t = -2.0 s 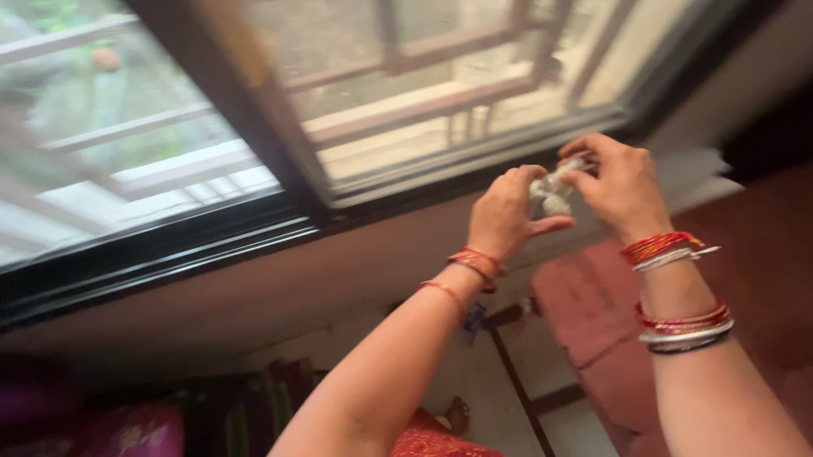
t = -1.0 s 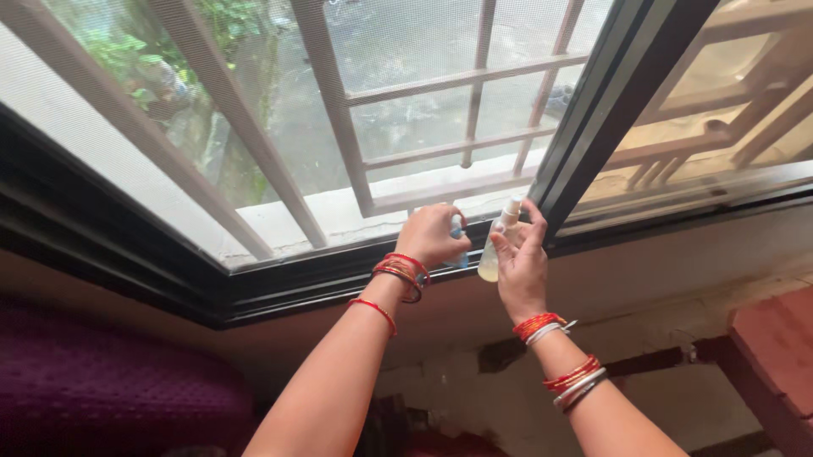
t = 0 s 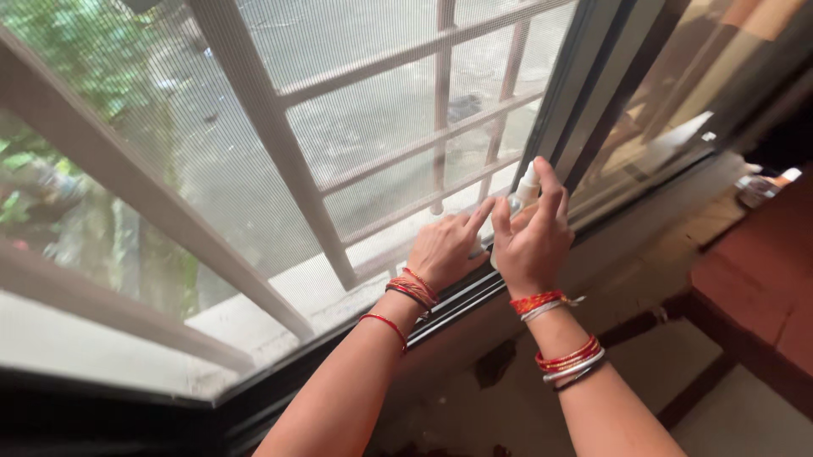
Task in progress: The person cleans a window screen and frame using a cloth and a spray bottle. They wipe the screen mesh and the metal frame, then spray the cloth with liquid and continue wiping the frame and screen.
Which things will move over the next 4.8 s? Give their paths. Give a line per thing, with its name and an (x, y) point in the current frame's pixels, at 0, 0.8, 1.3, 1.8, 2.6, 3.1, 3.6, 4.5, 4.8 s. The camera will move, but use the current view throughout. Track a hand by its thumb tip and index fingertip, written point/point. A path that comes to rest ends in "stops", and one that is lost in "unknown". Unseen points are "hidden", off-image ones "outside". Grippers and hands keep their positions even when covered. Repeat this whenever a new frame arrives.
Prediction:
small clear spray bottle: (521, 203) (533, 107) (534, 92) (529, 146) (589, 72) (536, 155) (504, 225) (523, 259) (565, 236)
blue and white cloth: (478, 246) (476, 221) (488, 220) (496, 223) (500, 164) (493, 178) (468, 224) (469, 254) (490, 266)
left hand: (486, 255)/(489, 196) (486, 223)/(477, 159) (498, 233)/(488, 168) (503, 237)/(496, 173) (509, 173)/(487, 116) (498, 193)/(482, 140) (468, 238)/(460, 194) (464, 260)/(458, 222) (481, 273)/(473, 235)
right hand: (501, 199)/(543, 163) (517, 109)/(565, 55) (524, 86)/(569, 21) (516, 133)/(559, 86) (574, 20)/(635, 9) (520, 146)/(559, 108) (493, 217)/(528, 188) (508, 255)/(539, 222) (545, 234)/(583, 203)

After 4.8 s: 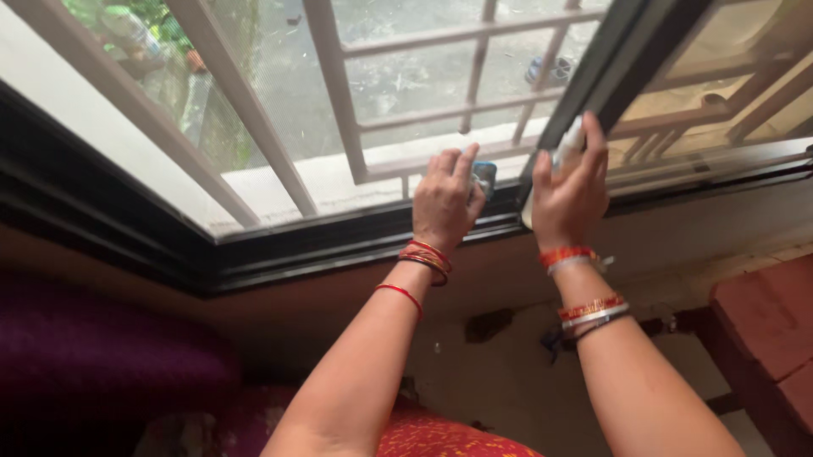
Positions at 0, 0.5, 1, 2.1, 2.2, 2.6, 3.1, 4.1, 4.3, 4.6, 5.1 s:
small clear spray bottle: (560, 157) (592, 108) (646, 60) outside outside outside outside outside outside outside (698, 52)
blue and white cloth: (481, 179) (500, 174) (543, 107) outside outside outside outside outside outside outside (597, 60)
left hand: (473, 185)/(472, 143) (492, 180)/(486, 137) (531, 118)/(523, 63) outside outside outside outside outside outside outside (597, 67)/(603, 15)
right hand: (541, 154)/(585, 124) (574, 91)/(625, 49) (620, 59)/(693, 0) outside outside outside outside outside outside outside (676, 50)/outside

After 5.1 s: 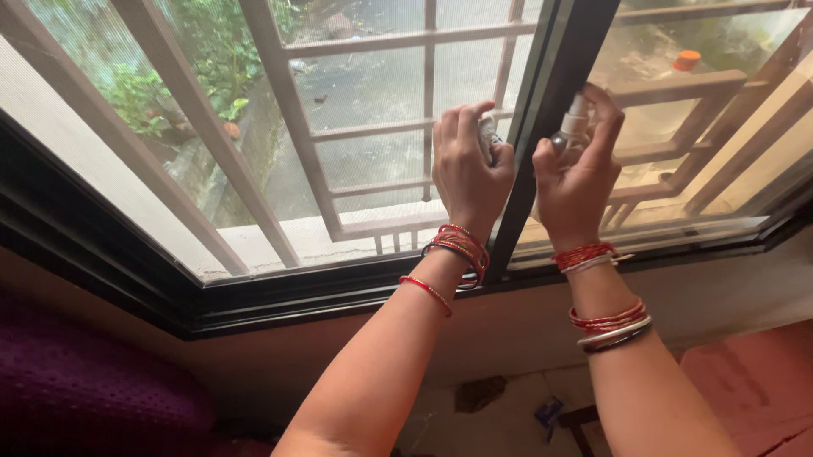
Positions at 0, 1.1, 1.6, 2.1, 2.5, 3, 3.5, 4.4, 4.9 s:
small clear spray bottle: (569, 137) (499, 238) (449, 276) (423, 276) (397, 279) (340, 280) (308, 285) (258, 270) (341, 272)
blue and white cloth: (489, 137) (422, 220) (396, 252) (373, 265) (364, 264) (318, 282) (275, 297) (252, 306) (297, 298)
left hand: (492, 143)/(488, 103) (427, 226)/(422, 203) (403, 259)/(400, 243) (374, 267)/(375, 256) (365, 267)/(363, 256) (305, 274)/(304, 268) (262, 290)/(260, 285) (236, 305)/(230, 298) (284, 294)/(282, 286)
right hand: (553, 134)/(595, 89) (485, 236)/(511, 208) (438, 275)/(453, 244) (413, 280)/(418, 246) (388, 286)/(386, 252) (340, 292)/(327, 258) (309, 296)/(292, 266) (258, 281)/(237, 251) (333, 282)/(327, 245)

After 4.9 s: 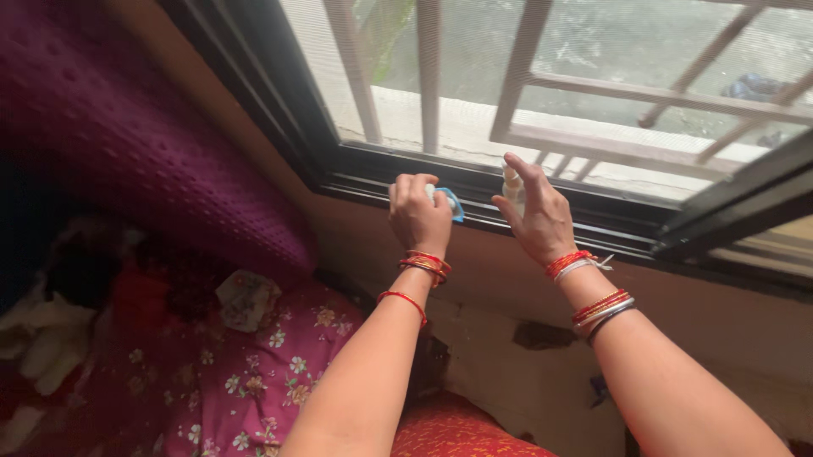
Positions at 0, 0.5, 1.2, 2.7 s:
small clear spray bottle: (513, 192) (631, 252) (666, 273) (627, 253)
blue and white cloth: (446, 202) (584, 249) (620, 275) (566, 237)
left hand: (434, 192)/(434, 183) (578, 237)/(580, 223) (619, 265)/(620, 247) (563, 244)/(569, 221)
right hand: (495, 200)/(511, 154) (600, 260)/(666, 206) (638, 282)/(715, 233) (608, 258)/(666, 216)

